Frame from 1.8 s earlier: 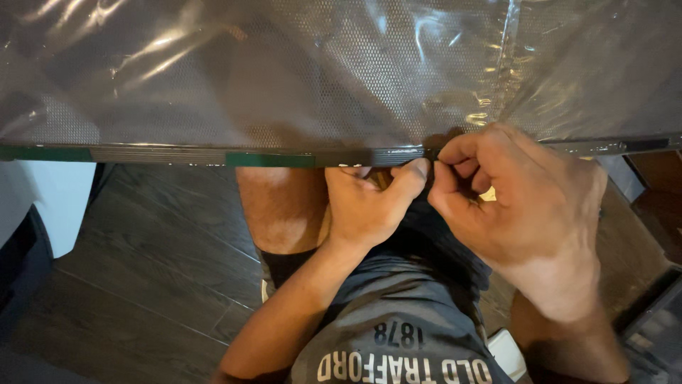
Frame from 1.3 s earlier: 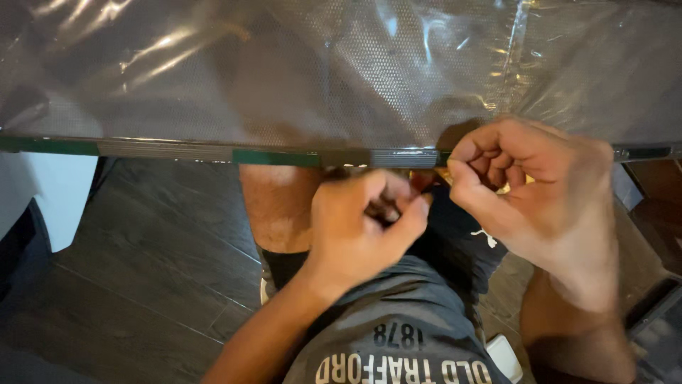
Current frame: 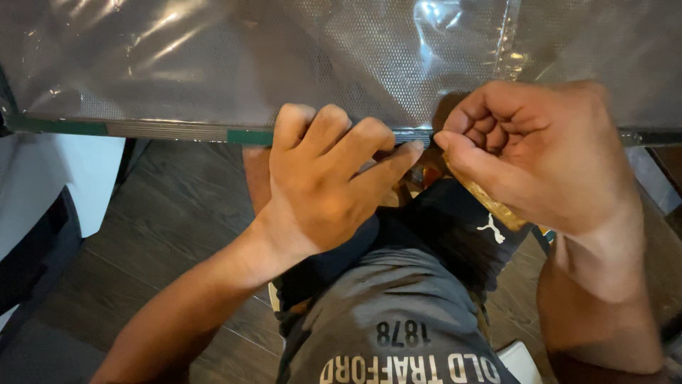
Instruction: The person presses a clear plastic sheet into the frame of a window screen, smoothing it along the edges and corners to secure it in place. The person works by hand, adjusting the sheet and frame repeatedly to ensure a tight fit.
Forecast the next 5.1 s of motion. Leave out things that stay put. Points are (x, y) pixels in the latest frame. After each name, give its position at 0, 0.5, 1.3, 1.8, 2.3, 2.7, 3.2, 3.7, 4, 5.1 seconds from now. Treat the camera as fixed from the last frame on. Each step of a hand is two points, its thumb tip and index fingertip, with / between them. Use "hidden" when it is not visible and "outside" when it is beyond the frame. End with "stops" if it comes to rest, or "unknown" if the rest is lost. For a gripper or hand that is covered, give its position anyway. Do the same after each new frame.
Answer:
strip of green tape: (437, 138) (423, 131) (409, 122) stops
left hand: (403, 168)/(418, 139) (388, 154)/(413, 138) (360, 173)/(404, 127) (371, 176)/(400, 133) (358, 162)/(393, 134) (362, 164)/(396, 130) (363, 163)/(395, 135) (362, 161)/(395, 134) (366, 162)/(393, 135) (356, 160)/(389, 137)
right hand: (446, 139)/(454, 133) (434, 132)/(454, 126) (414, 121)/(437, 116) (414, 121)/(435, 114) (415, 122)/(436, 119) (416, 121)/(435, 118) (416, 124)/(434, 117) (417, 123)/(433, 114) (417, 123)/(436, 114) (419, 121)/(432, 118)

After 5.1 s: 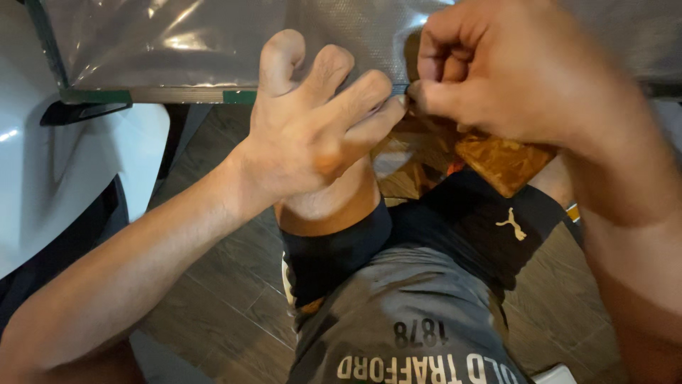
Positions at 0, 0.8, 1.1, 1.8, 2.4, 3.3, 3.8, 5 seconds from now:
strip of green tape: (410, 93) (424, 91) (418, 92) (416, 92) (418, 91) (436, 94) (443, 92) (415, 93)
left hand: (359, 127)/(388, 100) (363, 112)/(394, 96) (363, 109)/(391, 96) (365, 122)/(394, 95) (363, 119)/(394, 98) (387, 108)/(386, 106) (386, 103)/(382, 100) (383, 77)/(383, 60)
right hand: (425, 91)/(438, 88) (433, 83)/(444, 79) (429, 86)/(438, 84) (414, 93)/(441, 85) (428, 96)/(442, 84) (461, 108)/(474, 99) (464, 81)/(471, 71) (434, 100)/(445, 69)

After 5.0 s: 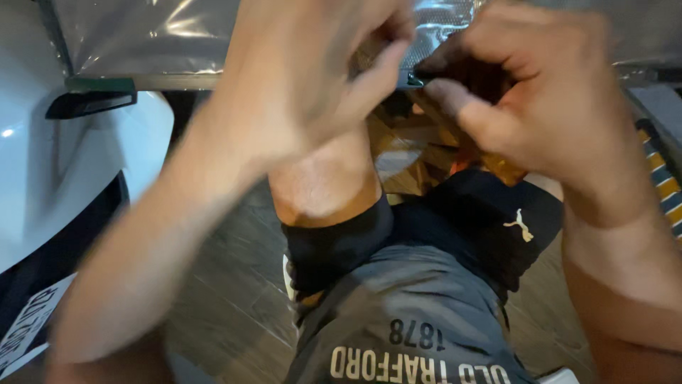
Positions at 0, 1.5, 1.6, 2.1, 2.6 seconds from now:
left hand: (386, 60)/(386, 43) (414, 98)/(408, 105) (412, 102)/(407, 107) (413, 94)/(411, 106) (409, 98)/(407, 115)
right hand: (437, 87)/(449, 54) (431, 81)/(433, 74) (430, 83)/(435, 74) (427, 86)/(444, 78) (427, 85)/(437, 70)

